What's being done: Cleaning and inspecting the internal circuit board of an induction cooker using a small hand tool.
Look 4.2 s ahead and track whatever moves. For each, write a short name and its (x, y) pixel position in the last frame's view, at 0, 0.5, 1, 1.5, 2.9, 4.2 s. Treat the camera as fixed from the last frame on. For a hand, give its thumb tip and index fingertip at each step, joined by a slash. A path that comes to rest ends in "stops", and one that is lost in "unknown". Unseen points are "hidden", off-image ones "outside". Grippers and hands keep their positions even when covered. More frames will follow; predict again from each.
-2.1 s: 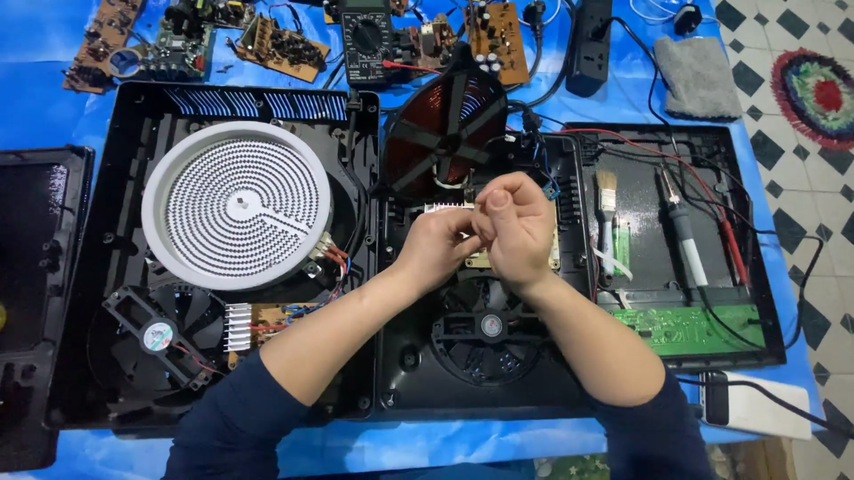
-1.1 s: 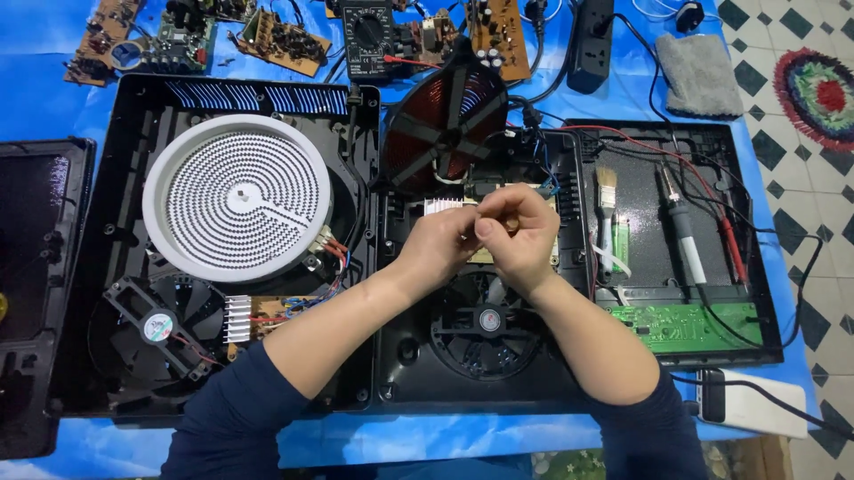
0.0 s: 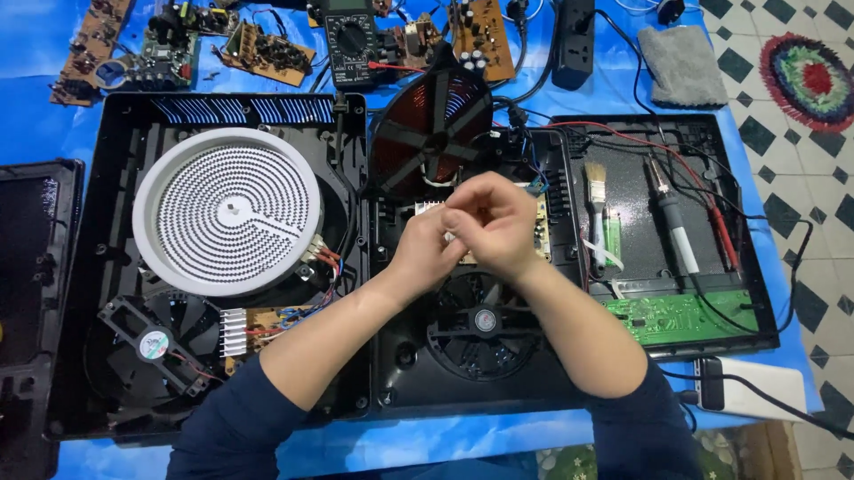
right hand: (440, 208)/(448, 197) (430, 217)/(430, 210) (472, 186)/(461, 188) (441, 236)/(449, 214) (439, 267)/(434, 234) (459, 271)/(452, 233)

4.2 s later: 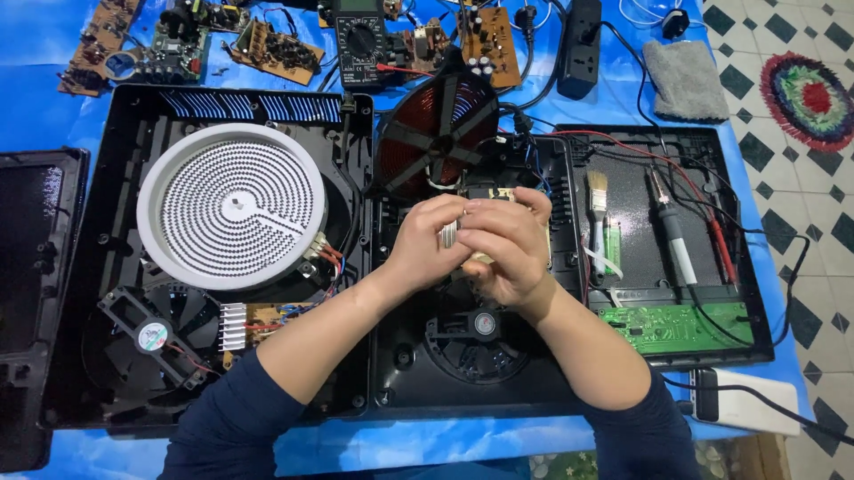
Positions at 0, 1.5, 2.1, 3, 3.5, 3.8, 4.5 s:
right hand: (462, 273)/(456, 235) (442, 253)/(444, 240) (437, 246)/(444, 238) (454, 237)/(454, 231) (502, 258)/(473, 228) (493, 269)/(467, 236) (476, 255)/(465, 228)

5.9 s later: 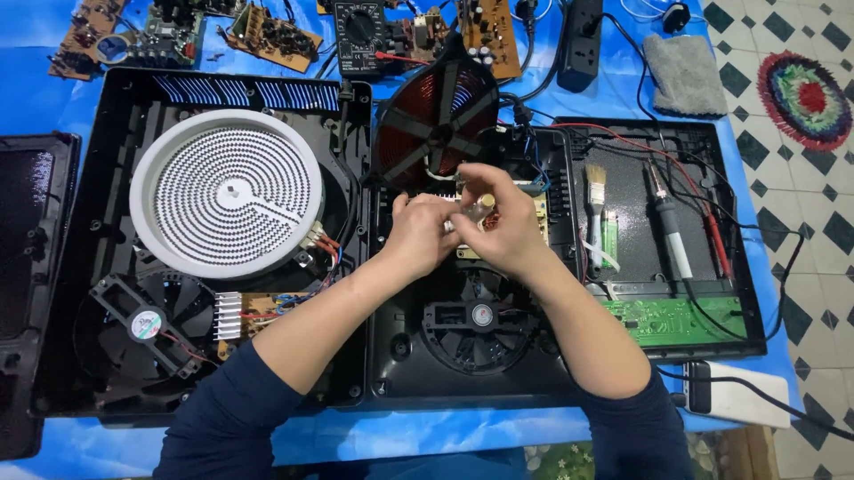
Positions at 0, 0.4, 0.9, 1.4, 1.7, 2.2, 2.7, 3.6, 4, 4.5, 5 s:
small screwdriver with gold cap: (482, 205) (486, 210) (484, 207) (498, 213) (526, 200) stops
left hand: (462, 230)/(457, 232) (463, 235)/(456, 237) (461, 235)/(453, 241) (466, 236)/(466, 225) (472, 233)/(476, 218) (484, 234)/(496, 209) (477, 240)/(485, 230) (472, 232)/(486, 216) (473, 233)/(486, 224) (467, 210)/(474, 202) (449, 223)/(460, 218)
right hand: (457, 212)/(460, 165) (459, 220)/(445, 186) (455, 223)/(446, 193) (460, 212)/(451, 197) (481, 197)/(475, 184) (494, 188)/(491, 178) (499, 186)/(494, 179) (494, 186)/(490, 181) (501, 184)/(496, 179) (498, 183)/(494, 180) (494, 185)/(490, 180)

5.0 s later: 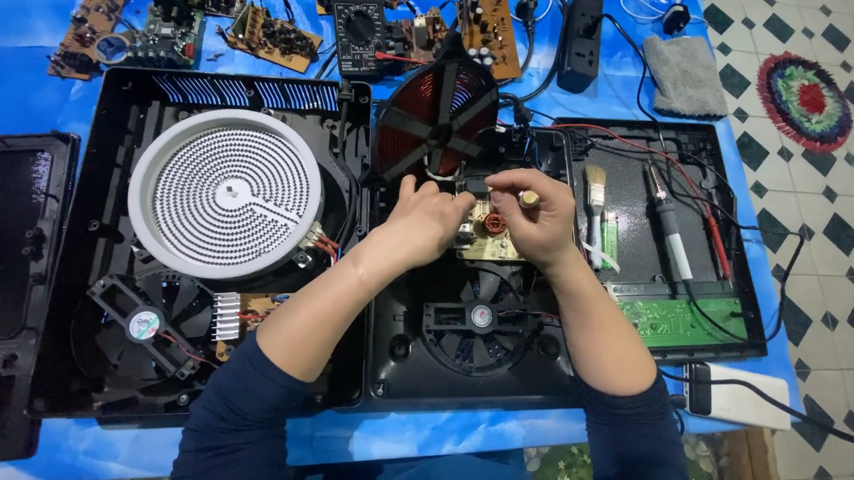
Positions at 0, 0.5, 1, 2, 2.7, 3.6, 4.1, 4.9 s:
small screwdriver with gold cap: (527, 200) (544, 211) (541, 210) (505, 182) (503, 185) stops
left hand: (448, 223)/(459, 218) (481, 221)/(499, 205) (503, 227)/(496, 225) (481, 190)/(463, 201) (478, 191)/(470, 199) (468, 193)/(469, 197) (463, 197)/(476, 185) (462, 184)/(468, 180)
right hand: (493, 185)/(488, 180) (520, 213)/(496, 194) (518, 222)/(494, 186) (480, 180)/(486, 185) (479, 186)/(483, 185) (483, 206)/(481, 192) stops

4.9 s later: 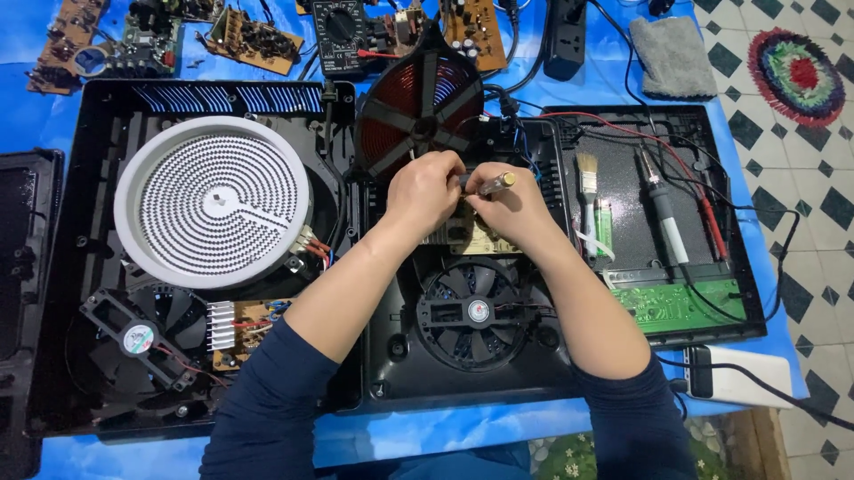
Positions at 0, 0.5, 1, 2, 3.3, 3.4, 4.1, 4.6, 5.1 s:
left hand: (452, 180)/(458, 175) (447, 183)/(452, 186) (447, 195)/(453, 193) (447, 194)/(454, 191) (459, 219)/(453, 204) stops

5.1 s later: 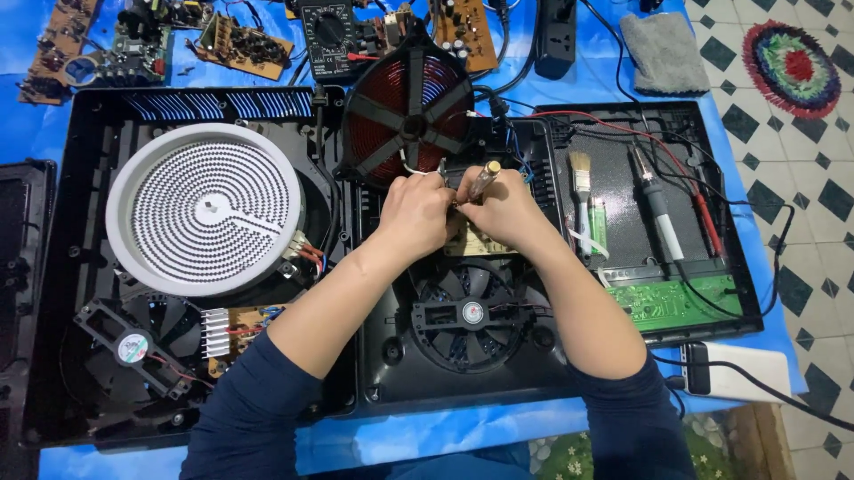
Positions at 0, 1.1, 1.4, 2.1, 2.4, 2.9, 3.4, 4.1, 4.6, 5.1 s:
right hand: (467, 207)/(462, 202) (462, 202)/(464, 191) (469, 192)/(469, 181) (473, 192)/(473, 185) (473, 192)/(472, 184) (472, 195)/(471, 191) (473, 195)/(474, 194) (472, 197)/(473, 186) stops

